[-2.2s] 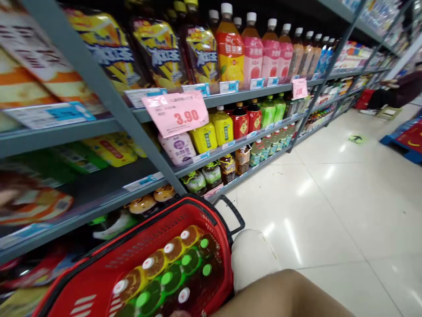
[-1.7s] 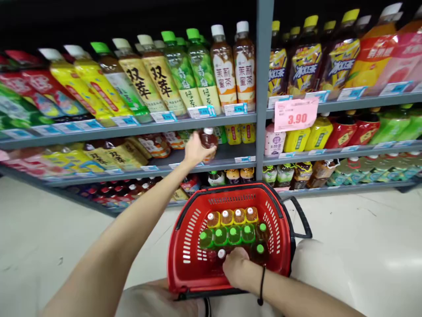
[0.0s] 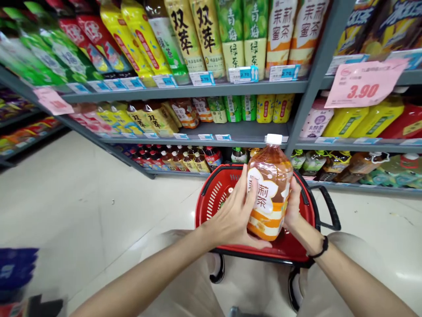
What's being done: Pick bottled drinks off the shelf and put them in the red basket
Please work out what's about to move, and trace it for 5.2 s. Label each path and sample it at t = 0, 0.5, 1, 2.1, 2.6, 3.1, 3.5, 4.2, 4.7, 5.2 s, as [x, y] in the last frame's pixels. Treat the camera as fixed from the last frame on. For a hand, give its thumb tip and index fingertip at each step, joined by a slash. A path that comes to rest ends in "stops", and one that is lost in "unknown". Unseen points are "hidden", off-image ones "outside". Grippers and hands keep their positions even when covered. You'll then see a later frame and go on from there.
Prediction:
large jasmine honey tea bottle with orange-and-white label: [268, 190] [275, 205] [272, 199] stops
left hand: [268, 238]/[253, 179] [257, 224]/[276, 212] [258, 222]/[274, 205] [262, 225]/[275, 204] [260, 222]/[274, 203] [263, 225]/[275, 203] [263, 226]/[276, 202] [265, 225]/[276, 202] [264, 226]/[274, 203] [266, 228]/[274, 203]

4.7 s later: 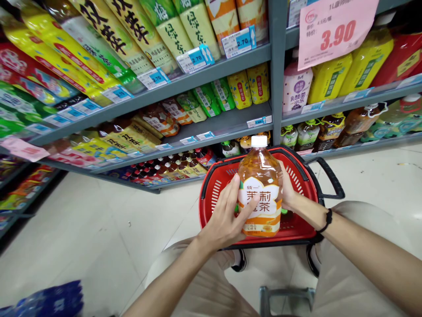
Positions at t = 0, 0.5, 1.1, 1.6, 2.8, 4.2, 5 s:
large jasmine honey tea bottle with orange-and-white label: [260, 189] [260, 190] [260, 190] [260, 190] [258, 189] [252, 186] [249, 190]
left hand: [258, 218]/[258, 196] [261, 221]/[258, 196] [259, 220]/[258, 195] [263, 224]/[258, 194] [261, 223]/[255, 190] [262, 233]/[230, 169] [260, 227]/[228, 169]
right hand: [270, 154]/[249, 165] [270, 155]/[255, 169] [270, 152]/[250, 165] [271, 152]/[250, 165] [267, 154]/[249, 168] [256, 165]/[246, 170] [246, 179]/[247, 165]

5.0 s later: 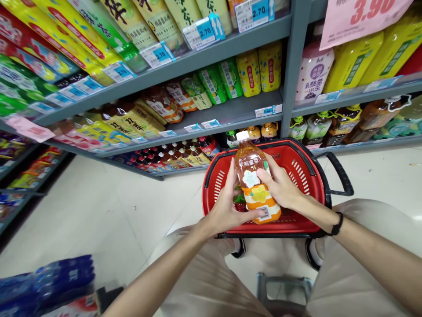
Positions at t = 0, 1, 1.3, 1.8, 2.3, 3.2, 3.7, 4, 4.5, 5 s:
large jasmine honey tea bottle with orange-and-white label: [256, 180] [257, 183] [257, 184] [258, 183] [257, 184] [244, 186] [239, 184] [232, 182] [222, 176] [220, 175]
left hand: [266, 218]/[235, 158] [267, 218]/[238, 158] [267, 215]/[238, 159] [269, 213]/[239, 158] [268, 214]/[239, 159] [239, 169]/[244, 169] [228, 167]/[242, 172] [221, 163]/[232, 164] [205, 154]/[225, 158] [199, 154]/[222, 157]
right hand: [254, 169]/[254, 155] [256, 169]/[255, 157] [255, 169]/[254, 159] [255, 168]/[255, 159] [255, 168]/[255, 160] [257, 165]/[252, 160] [257, 169]/[253, 161] [253, 163]/[247, 166] [232, 193]/[232, 185] [241, 184]/[234, 184]

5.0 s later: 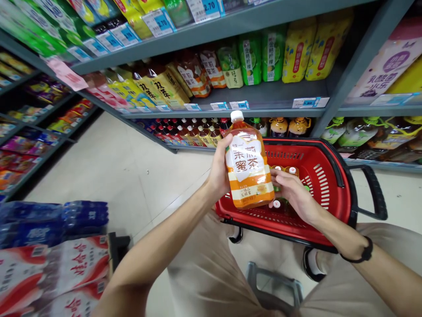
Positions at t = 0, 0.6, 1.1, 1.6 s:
left hand: [233, 133]/[252, 143] [228, 133]/[252, 137] [219, 132]/[250, 137] [242, 141]/[256, 147]
right hand: [271, 177]/[259, 175] [267, 182]/[263, 172] [267, 181]/[262, 172] [270, 168]/[256, 179]

